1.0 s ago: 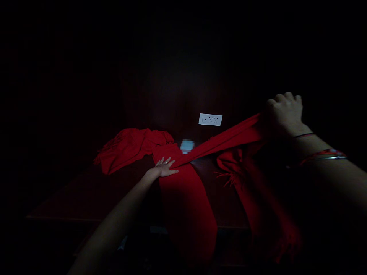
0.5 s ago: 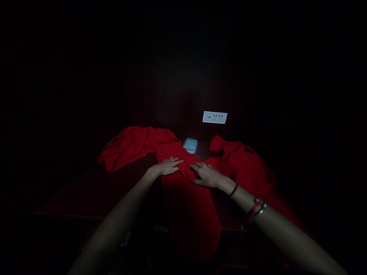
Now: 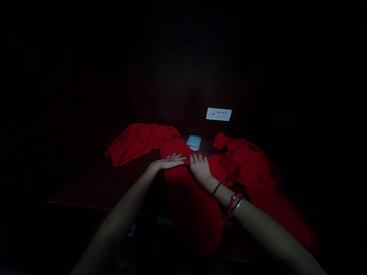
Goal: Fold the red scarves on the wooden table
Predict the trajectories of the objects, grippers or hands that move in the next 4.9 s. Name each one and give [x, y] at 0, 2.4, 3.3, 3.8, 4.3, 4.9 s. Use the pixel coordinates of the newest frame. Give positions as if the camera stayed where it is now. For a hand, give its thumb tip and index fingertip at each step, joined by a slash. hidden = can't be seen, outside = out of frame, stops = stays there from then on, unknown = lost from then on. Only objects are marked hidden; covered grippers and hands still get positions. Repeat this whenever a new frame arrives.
red fringed scarf: [194, 180] [193, 175] [185, 175] [187, 177] stops
left hand: [183, 161]/[185, 158] [182, 166]/[183, 159] [166, 155]/[161, 151] [183, 157]/[184, 152] [184, 161]/[177, 150] [186, 164]/[181, 155]

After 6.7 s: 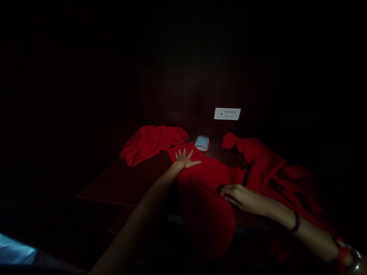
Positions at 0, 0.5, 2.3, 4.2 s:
red fringed scarf: [203, 180] [202, 178] [203, 183] [191, 163]
left hand: [201, 162]/[191, 151] [184, 150]/[180, 144] [191, 165]/[192, 157] [187, 126]/[189, 124]
right hand: [225, 195]/[220, 198] [217, 167]/[219, 169] [256, 196]/[253, 197] [202, 146]/[197, 151]

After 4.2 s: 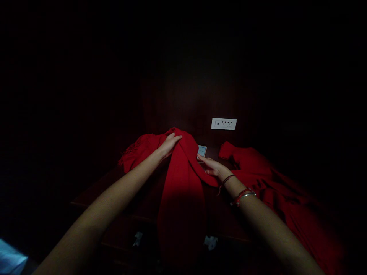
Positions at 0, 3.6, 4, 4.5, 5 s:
red fringed scarf: [186, 172] [218, 156] [216, 136] [199, 172] [194, 171]
left hand: [183, 136]/[185, 134] [210, 139]/[199, 136] [213, 110]/[213, 99] [192, 163]/[198, 159] [187, 169]/[190, 171]
right hand: [197, 155]/[193, 160] [221, 127]/[223, 119] [238, 107]/[242, 96] [208, 166]/[208, 161] [195, 181]/[196, 176]

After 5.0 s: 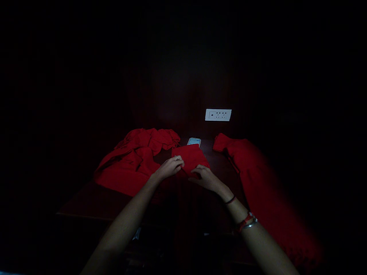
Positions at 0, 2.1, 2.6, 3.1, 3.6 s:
red fringed scarf: [188, 168] [186, 172] [186, 174] [182, 172] [185, 174]
left hand: [180, 166]/[183, 168] [167, 173]/[170, 174] [173, 157]/[174, 156] [166, 151]/[165, 150] [173, 160]/[182, 155]
right hand: [189, 179]/[190, 173] [200, 158]/[202, 148] [204, 155]/[209, 153] [195, 159]/[197, 151] [201, 161]/[200, 162]

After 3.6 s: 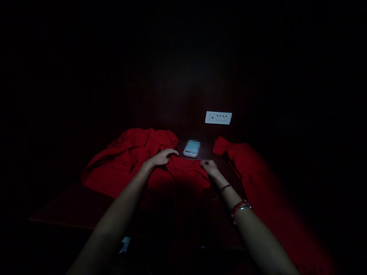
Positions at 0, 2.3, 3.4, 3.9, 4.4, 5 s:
red fringed scarf: [183, 177] [195, 177] [198, 196] [197, 193] [209, 189] [207, 191]
left hand: [171, 162]/[181, 157] [187, 161]/[180, 150] [181, 183]/[187, 174] [190, 182]/[192, 181] [196, 172]/[196, 172] [184, 187]/[189, 178]
right hand: [201, 164]/[200, 165] [210, 170]/[215, 161] [216, 214]/[209, 198] [208, 191]/[204, 185] [219, 178]/[216, 176] [223, 184]/[215, 178]

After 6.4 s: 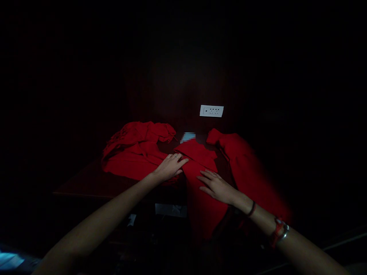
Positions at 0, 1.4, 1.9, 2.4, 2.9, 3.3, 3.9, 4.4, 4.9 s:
red fringed scarf: [197, 170] [208, 169] [208, 166] [209, 165] [200, 168] [197, 167] [197, 167] [192, 167] [188, 166]
left hand: [183, 170]/[188, 163] [195, 174]/[195, 171] [196, 163]/[197, 161] [190, 164]/[193, 162] [180, 153]/[180, 157] [188, 163]/[182, 156] [190, 143]/[186, 141] [179, 143]/[177, 142] [185, 146]/[188, 141]
right hand: [203, 187]/[198, 177] [219, 161]/[220, 157] [218, 160]/[216, 158] unknown

